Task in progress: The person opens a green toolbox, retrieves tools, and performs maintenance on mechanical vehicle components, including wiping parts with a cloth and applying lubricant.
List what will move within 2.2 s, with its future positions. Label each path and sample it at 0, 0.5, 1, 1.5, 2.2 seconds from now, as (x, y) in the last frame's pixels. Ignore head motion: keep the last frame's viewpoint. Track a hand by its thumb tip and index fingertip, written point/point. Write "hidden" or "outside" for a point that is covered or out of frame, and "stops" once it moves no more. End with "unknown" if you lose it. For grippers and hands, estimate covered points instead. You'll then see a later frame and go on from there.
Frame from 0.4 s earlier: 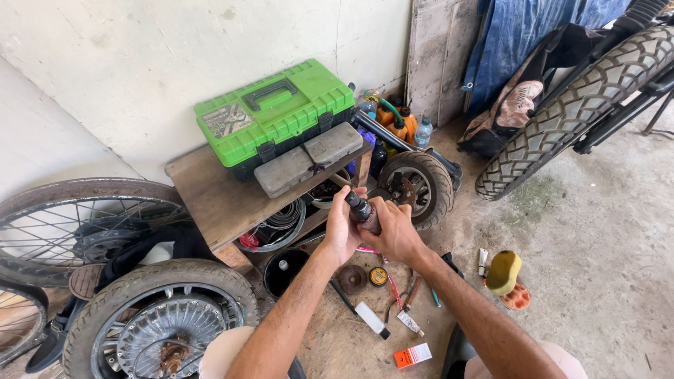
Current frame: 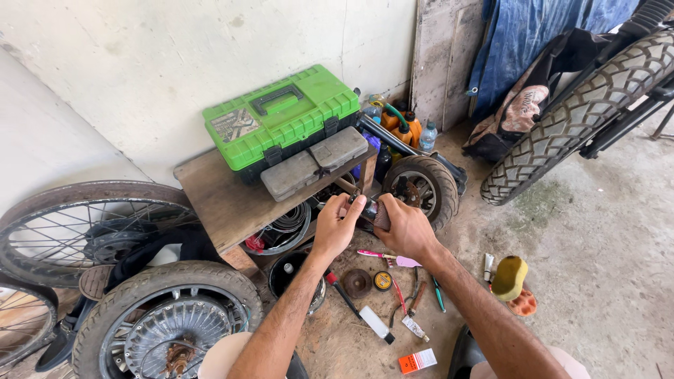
dark cylindrical motor armature: (363, 207) (349, 219) (330, 243) (304, 264) hidden
rusty brown motor housing: (380, 216) (366, 228) (359, 246) (351, 255) (360, 254)
left hand: (363, 199)/(357, 212) (348, 209)/(335, 223) (323, 237)/(312, 237) (304, 265)/(297, 256) (309, 266)/(310, 269)
right hand: (377, 227)/(382, 203) (356, 247)/(357, 230) (355, 264)/(360, 252) (347, 268)/(352, 259) (356, 265)/(362, 259)

